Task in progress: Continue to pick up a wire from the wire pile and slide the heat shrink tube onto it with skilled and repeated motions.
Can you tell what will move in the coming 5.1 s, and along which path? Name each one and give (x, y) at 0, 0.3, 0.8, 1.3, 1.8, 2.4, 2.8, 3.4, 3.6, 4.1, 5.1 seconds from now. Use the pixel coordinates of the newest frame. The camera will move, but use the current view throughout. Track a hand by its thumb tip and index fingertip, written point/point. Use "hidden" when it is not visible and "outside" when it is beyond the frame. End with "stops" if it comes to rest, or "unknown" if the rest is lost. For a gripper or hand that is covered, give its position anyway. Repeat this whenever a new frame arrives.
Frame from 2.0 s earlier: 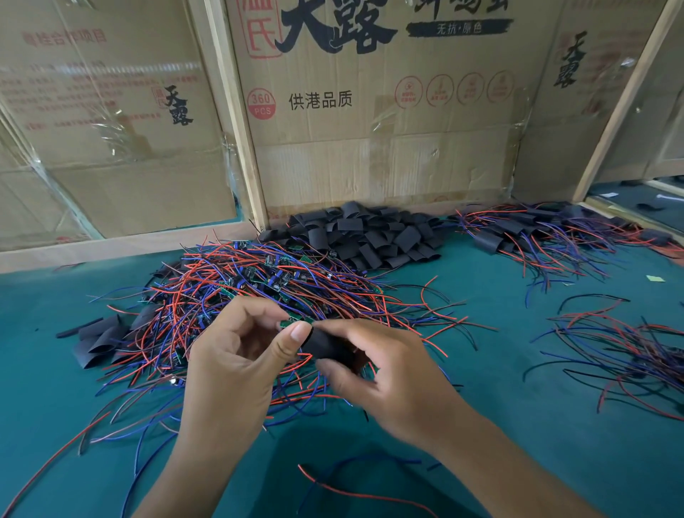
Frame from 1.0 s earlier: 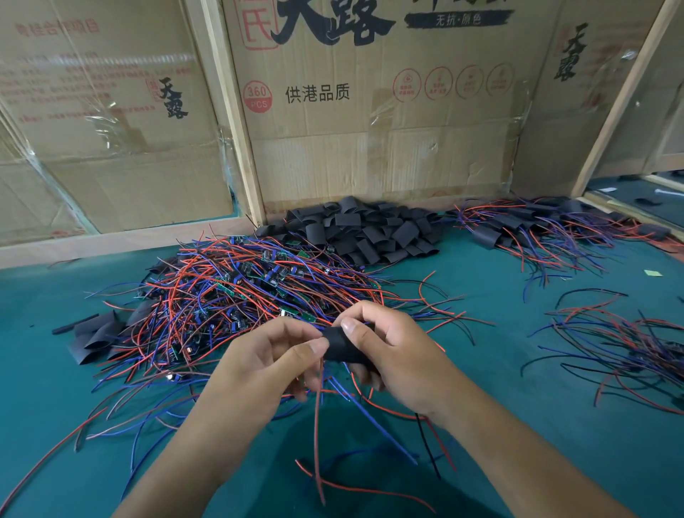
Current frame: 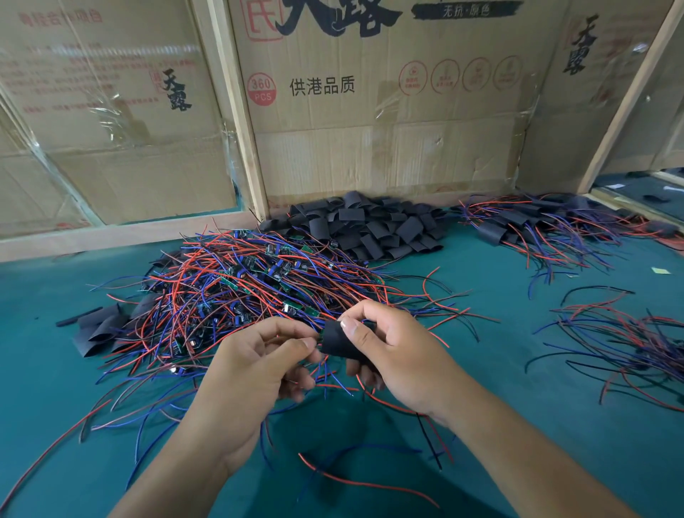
black heat shrink tube: (340, 340) (341, 341) (341, 338) (344, 344) (340, 348) (336, 353) (331, 356) (336, 359) (343, 345) (470, 201) hidden
small circuit board with red and blue wires: (321, 344) (321, 344) (318, 346) (322, 347) (318, 347) (312, 351) (311, 357) (319, 361) (325, 349) (455, 205) hidden
left hand: (310, 344)/(316, 345) (311, 343)/(323, 342) (309, 352)/(319, 363) (311, 347)/(313, 369) (319, 354)/(308, 372) (316, 361)/(308, 384) (317, 369)/(306, 386) (329, 371)/(317, 387) (332, 348)/(322, 375) (310, 331)/(308, 357) (317, 334)/(311, 359)
right hand: (344, 321)/(338, 337) (345, 320)/(335, 336) (336, 346)/(328, 325) (337, 355)/(321, 324) (333, 358)/(322, 327) (330, 365)/(320, 331) (327, 369)/(315, 335) (351, 367)/(330, 346) (346, 350)/(336, 339) (491, 208)/(488, 192) (366, 239)/(381, 246)

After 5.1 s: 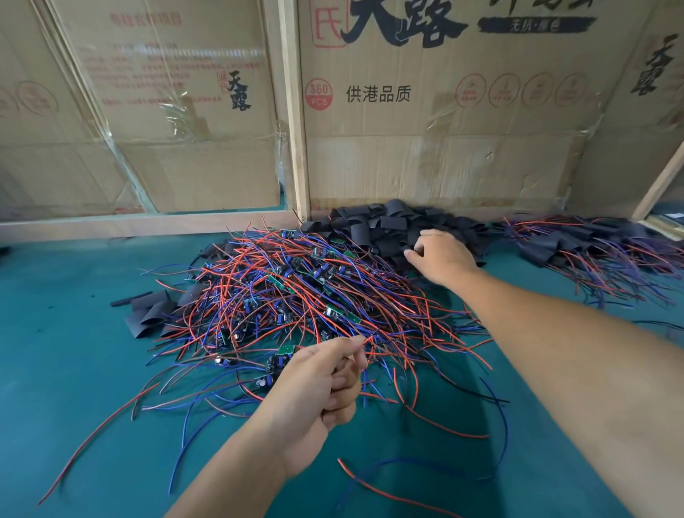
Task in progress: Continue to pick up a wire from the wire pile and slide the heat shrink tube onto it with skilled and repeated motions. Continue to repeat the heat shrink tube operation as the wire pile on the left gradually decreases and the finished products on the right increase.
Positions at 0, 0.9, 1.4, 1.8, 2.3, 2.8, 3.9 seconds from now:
black heat shrink tube: (419, 248) (372, 366) (402, 362) (422, 326) (458, 318) (444, 315) (403, 374)
small circuit board with red and blue wires: hidden hidden hidden (278, 365) (277, 347) (306, 328) (244, 306)
left hand: (367, 344)/(359, 368) (364, 350)/(371, 365) (299, 318)/(293, 335) (289, 375)/(276, 361) (286, 334)/(282, 338) (297, 315)/(312, 311) (247, 280)/(248, 293)
right hand: (407, 249)/(421, 257) (394, 366)/(391, 351) (390, 367)/(413, 387) (422, 328)/(411, 335) (468, 304)/(435, 308) (451, 317)/(429, 305) (386, 395)/(394, 357)

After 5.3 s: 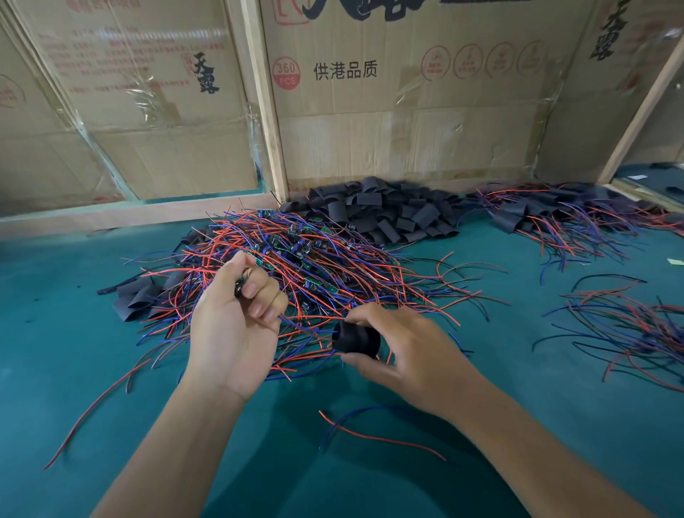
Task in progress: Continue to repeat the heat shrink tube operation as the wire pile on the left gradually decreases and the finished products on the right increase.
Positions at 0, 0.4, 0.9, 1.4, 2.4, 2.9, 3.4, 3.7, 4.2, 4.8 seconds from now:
black heat shrink tube: (356, 339) (354, 328) (360, 318) (370, 311) (366, 318) (364, 323) (363, 327) (364, 327) (366, 325) (507, 171)
small circuit board with red and blue wires: (242, 284) (299, 296) (334, 306) (344, 304) (342, 317) (341, 320) (341, 324) (342, 324) (343, 323) (489, 170)
left hand: (251, 254)/(250, 266) (298, 274)/(310, 270) (335, 285)/(356, 271) (337, 300)/(343, 312) (329, 315)/(319, 331) (336, 327)/(324, 336) (346, 332)/(343, 339) (341, 330)/(343, 335) (351, 322)/(345, 342) (323, 298)/(326, 317)
right hand: (343, 355)/(347, 327) (341, 339)/(350, 315) (346, 334)/(353, 304) (357, 328)/(359, 295) (360, 335)/(355, 300) (358, 338)/(352, 305) (356, 343)/(349, 309) (356, 342)/(349, 310) (359, 332)/(351, 312) (506, 180)/(501, 170)

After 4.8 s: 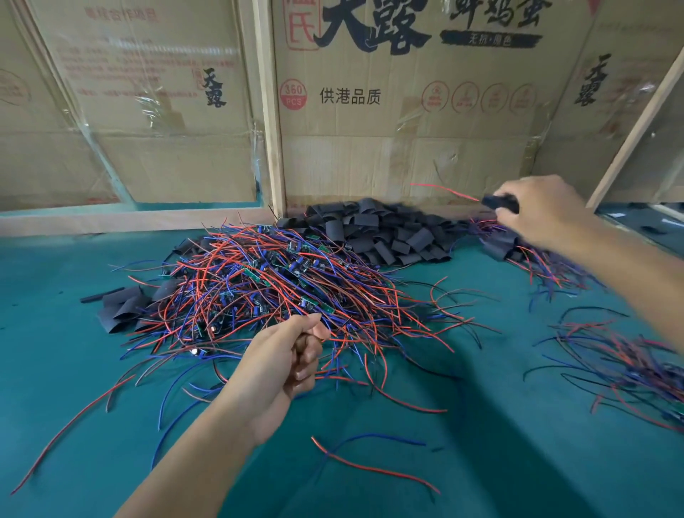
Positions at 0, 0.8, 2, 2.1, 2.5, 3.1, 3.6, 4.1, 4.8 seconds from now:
black heat shrink tube: hidden hidden (361, 324) (364, 321) (366, 320) (375, 315) (401, 300) (391, 311) (405, 299)
small circuit board with red and blue wires: hidden hidden hidden hidden (257, 345) (244, 329) (224, 290) (234, 300) (248, 308)
left hand: (320, 319)/(323, 339) (301, 318)/(305, 334) (266, 321)/(272, 314) (254, 327)/(260, 320) (262, 339)/(259, 334) (261, 323)/(257, 327) (229, 271)/(236, 289) (260, 284)/(255, 302) (279, 300)/(272, 314)
right hand: (499, 212)/(494, 202) (405, 254)/(403, 259) (369, 315)/(356, 310) (372, 312)/(360, 308) (373, 310)/(360, 308) (382, 305)/(367, 303) (410, 295)/(394, 284) (389, 329)/(383, 299) (404, 311)/(397, 284)

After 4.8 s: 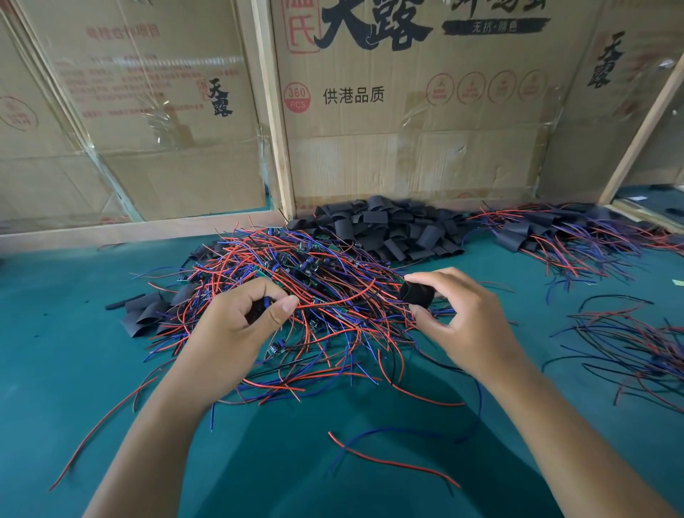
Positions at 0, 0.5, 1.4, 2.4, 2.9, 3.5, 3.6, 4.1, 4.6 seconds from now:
black heat shrink tube: (417, 294) (414, 298) (390, 305) (410, 301) (390, 319) (359, 374) (358, 371) (361, 343) (367, 341)
small circuit board with red and blue wires: (261, 309) (272, 316) (311, 339) (325, 340) (330, 346) (276, 378) (276, 375) (338, 341) (346, 338)
left hand: (291, 300)/(285, 313) (305, 311)/(295, 323) (343, 335)/(333, 341) (355, 330)/(350, 348) (358, 338)/(353, 354) (297, 404)/(286, 379) (296, 397)/(287, 380) (340, 354)/(335, 341) (343, 344)/(341, 337)
right hand: (417, 306)/(408, 279) (414, 312)/(404, 282) (389, 310)/(377, 303) (404, 316)/(398, 289) (387, 331)/(376, 305) (348, 385)/(338, 359) (347, 382)/(340, 354) (356, 356)/(348, 334) (360, 351)/(352, 325)

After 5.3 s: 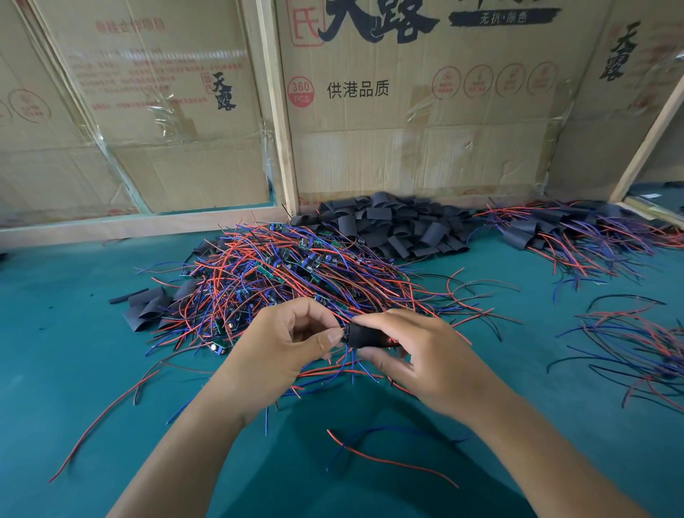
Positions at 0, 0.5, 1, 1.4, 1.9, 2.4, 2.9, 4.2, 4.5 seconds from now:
black heat shrink tube: (367, 335) (362, 336) (361, 341) (359, 347) (484, 215) hidden hidden hidden hidden
small circuit board with red and blue wires: (347, 335) (345, 333) (341, 338) (340, 340) (470, 215) hidden hidden hidden hidden
black heat shrink tube: hidden hidden hidden hidden hidden hidden (393, 243) (362, 325) (367, 337)
left hand: (338, 334)/(335, 334) (340, 335)/(337, 326) (344, 343)/(340, 331) (347, 351)/(339, 332) (300, 310)/(304, 313) (306, 315)/(312, 314) (320, 326)/(326, 327) (368, 335)/(361, 313) (384, 351)/(373, 327)
right hand: (360, 347)/(353, 316) (356, 348)/(351, 315) (357, 353)/(350, 320) (360, 361)/(355, 332) (480, 218)/(491, 210) (472, 224)/(483, 222) (384, 247)/(409, 252) (377, 336)/(366, 312) (374, 357)/(362, 317)

